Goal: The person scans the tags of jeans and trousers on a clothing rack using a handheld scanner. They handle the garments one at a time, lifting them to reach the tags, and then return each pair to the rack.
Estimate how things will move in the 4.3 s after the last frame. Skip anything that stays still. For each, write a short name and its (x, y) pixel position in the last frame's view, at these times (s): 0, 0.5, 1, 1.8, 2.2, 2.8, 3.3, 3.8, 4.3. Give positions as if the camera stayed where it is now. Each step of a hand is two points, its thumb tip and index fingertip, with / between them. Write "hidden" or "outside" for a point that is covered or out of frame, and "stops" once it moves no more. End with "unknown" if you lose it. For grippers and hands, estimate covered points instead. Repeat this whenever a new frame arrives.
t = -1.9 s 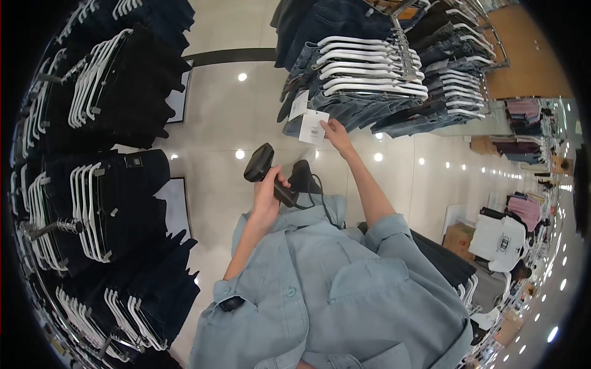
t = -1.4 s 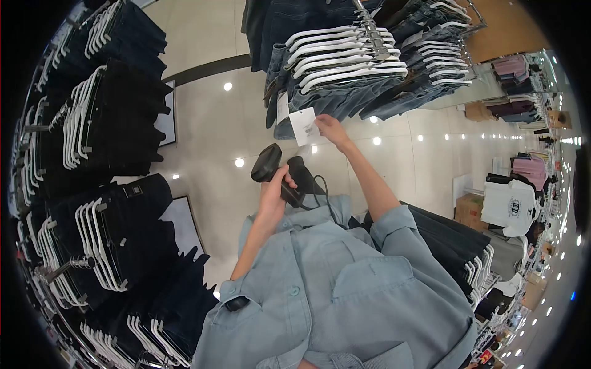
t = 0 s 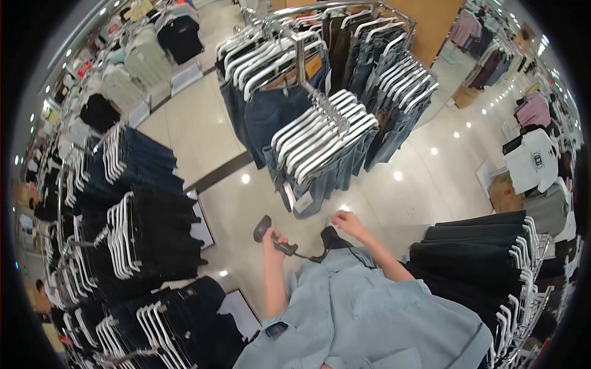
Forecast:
black handheld barcode scanner: (268, 233) (269, 225) (271, 219) (269, 217) (268, 220) (290, 233) (303, 242) (321, 226) (340, 214)
left hand: (274, 226)/(274, 232) (276, 218)/(276, 224) (278, 214)/(278, 219) (275, 211)/(275, 215) (274, 214)/(275, 219) (296, 224)/(298, 230) (310, 232)/(313, 240) (325, 215)/(329, 220) (340, 204)/(345, 208)
right hand: (333, 218)/(332, 219) (334, 210)/(333, 211) (335, 197)/(334, 199) (339, 174)/(338, 175) (334, 161)/(332, 162) (328, 191)/(328, 191) (337, 206)/(337, 206) (354, 158)/(353, 157) (356, 139)/(353, 126)

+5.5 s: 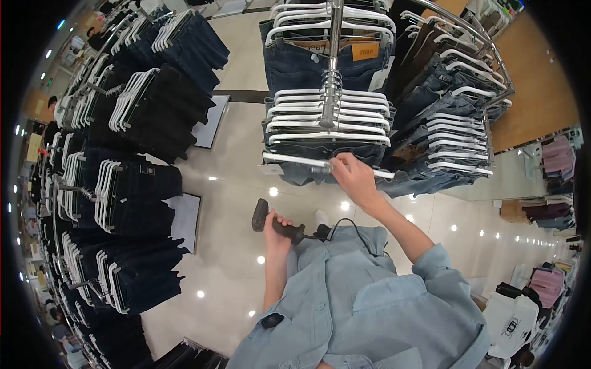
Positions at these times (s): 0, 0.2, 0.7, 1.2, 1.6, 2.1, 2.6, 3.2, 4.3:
black handheld barcode scanner: (266, 219) (259, 223) (254, 226) (260, 222) (252, 223) (246, 222) (231, 219) (230, 219) (255, 232)
faded denim shorts on white hanger: (319, 173) (322, 184) (309, 205) (296, 207) (293, 207) (295, 219) (279, 210) (283, 216) (295, 214)
left hand: (273, 210)/(276, 216) (266, 214)/(268, 220) (258, 217)/(261, 223) (268, 214)/(276, 216) (264, 216)/(270, 209) (261, 214)/(262, 215) (245, 210)/(247, 213) (246, 210)/(246, 213) (271, 226)/(274, 224)
right hand: (334, 169)/(335, 162) (346, 189)/(346, 179) (335, 213)/(333, 206) (309, 224)/(308, 215) (299, 227)/(295, 218) (272, 177)/(271, 172) (243, 165)/(239, 159) (236, 192)/(228, 182) (261, 164)/(264, 164)

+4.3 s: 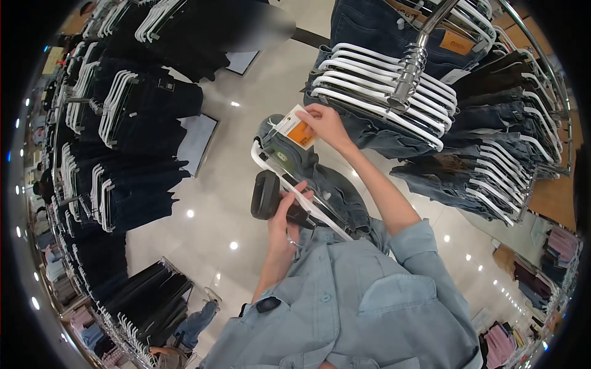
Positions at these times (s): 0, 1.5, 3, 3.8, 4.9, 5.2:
black handheld barcode scanner: (269, 196) (276, 204) (224, 183) (192, 178) (254, 148) (265, 129)
faded denim shorts on white hanger: (316, 180) (328, 199) (284, 176) (263, 250) (324, 178) (334, 156)
left hand: (289, 195)/(293, 193) (294, 201)/(300, 193) (238, 183)/(242, 184) (202, 179)/(205, 180) (270, 154)/(270, 157) (282, 134)/(283, 136)
right hand: (299, 116)/(301, 116) (314, 170)/(310, 158) (301, 185)/(310, 183) (293, 272)/(306, 275) (420, 124)/(413, 123) (432, 48)/(431, 59)

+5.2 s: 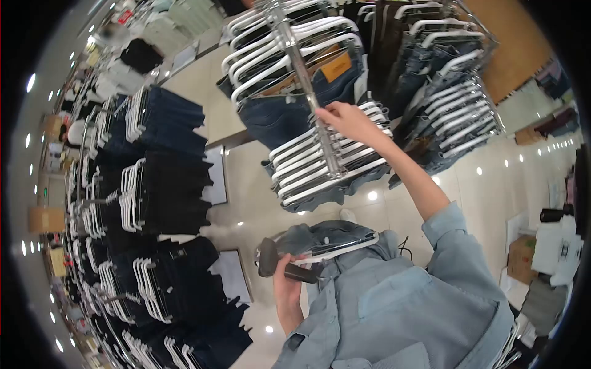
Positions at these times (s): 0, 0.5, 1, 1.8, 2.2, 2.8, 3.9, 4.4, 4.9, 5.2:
black handheld barcode scanner: (272, 260) (267, 255) (272, 249) (278, 254) (280, 254) (285, 242) (287, 243) (289, 237) (294, 230) (288, 240)
faded denim shorts on white hanger: (328, 241) (336, 228) (340, 227) (342, 232) (341, 232) (349, 224) (351, 227) (346, 224) (349, 216) (339, 200)
left hand: (286, 255)/(287, 256) (278, 250)/(281, 251) (286, 244)/(288, 247) (292, 249)/(294, 250) (294, 249)/(294, 250) (300, 238)/(304, 239) (305, 239)/(306, 240) (304, 232)/(306, 233) (311, 225)/(313, 225) (305, 238)/(304, 238)
right hand: (320, 111)/(330, 110) (313, 96)/(318, 102) (320, 106)/(325, 107) (327, 126)/(332, 131) (332, 141)/(337, 141) (334, 145)/(340, 148) (339, 151)/(339, 146) (365, 238)/(360, 228) (348, 218)/(351, 209) (345, 192)/(353, 182)

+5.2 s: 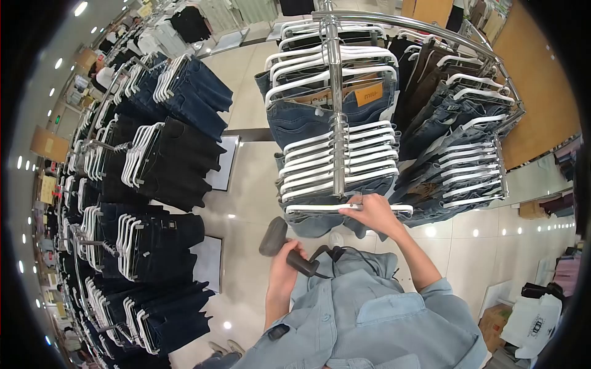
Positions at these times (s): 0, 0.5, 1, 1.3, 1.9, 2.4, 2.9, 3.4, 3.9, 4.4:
black handheld barcode scanner: (277, 240) (271, 243) (270, 243) (262, 250) (237, 278) (216, 316) (215, 341) (206, 348) (180, 297) (180, 295)
faded denim shorts on white hanger: (334, 219) (328, 215) (325, 216) (320, 213) (319, 214) (315, 216) (293, 231) (293, 231) (293, 231) hidden
left hand: (293, 242)/(293, 242) (288, 244)/(286, 245) (284, 243)/(284, 245) (277, 245)/(279, 248) (245, 272)/(250, 276) (215, 312)/(223, 310) (215, 336)/(221, 337) (206, 342)/(212, 344) (180, 291)/(186, 294) (179, 287)/(184, 289)
right hand: (343, 211)/(352, 205) (336, 211)/(342, 201) (328, 211)/(339, 202) (327, 206)/(337, 198) (325, 208)/(337, 195) (342, 219)/(352, 195) (278, 276)/(288, 256) (229, 288)/(231, 273) (224, 243)/(226, 232) (219, 238)/(221, 229)

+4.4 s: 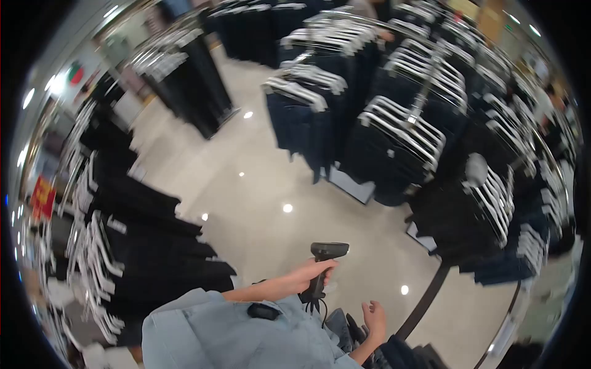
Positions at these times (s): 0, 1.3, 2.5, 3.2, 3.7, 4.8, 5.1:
black handheld barcode scanner: (326, 255) (166, 257) (160, 217) (149, 206) (131, 208) (130, 200) (127, 193)
left hand: (337, 262)/(331, 268) (169, 253)/(173, 257) (163, 209)/(167, 213) (152, 199)/(155, 200) (133, 201)/(135, 202) (130, 193)/(132, 194) (128, 187)/(130, 188)
right hand: (364, 304)/(372, 302) (213, 264)/(224, 253) (195, 212)/(200, 209) (168, 178)/(174, 177) (120, 158)/(120, 156) (87, 163)/(87, 166) (85, 163)/(85, 166)

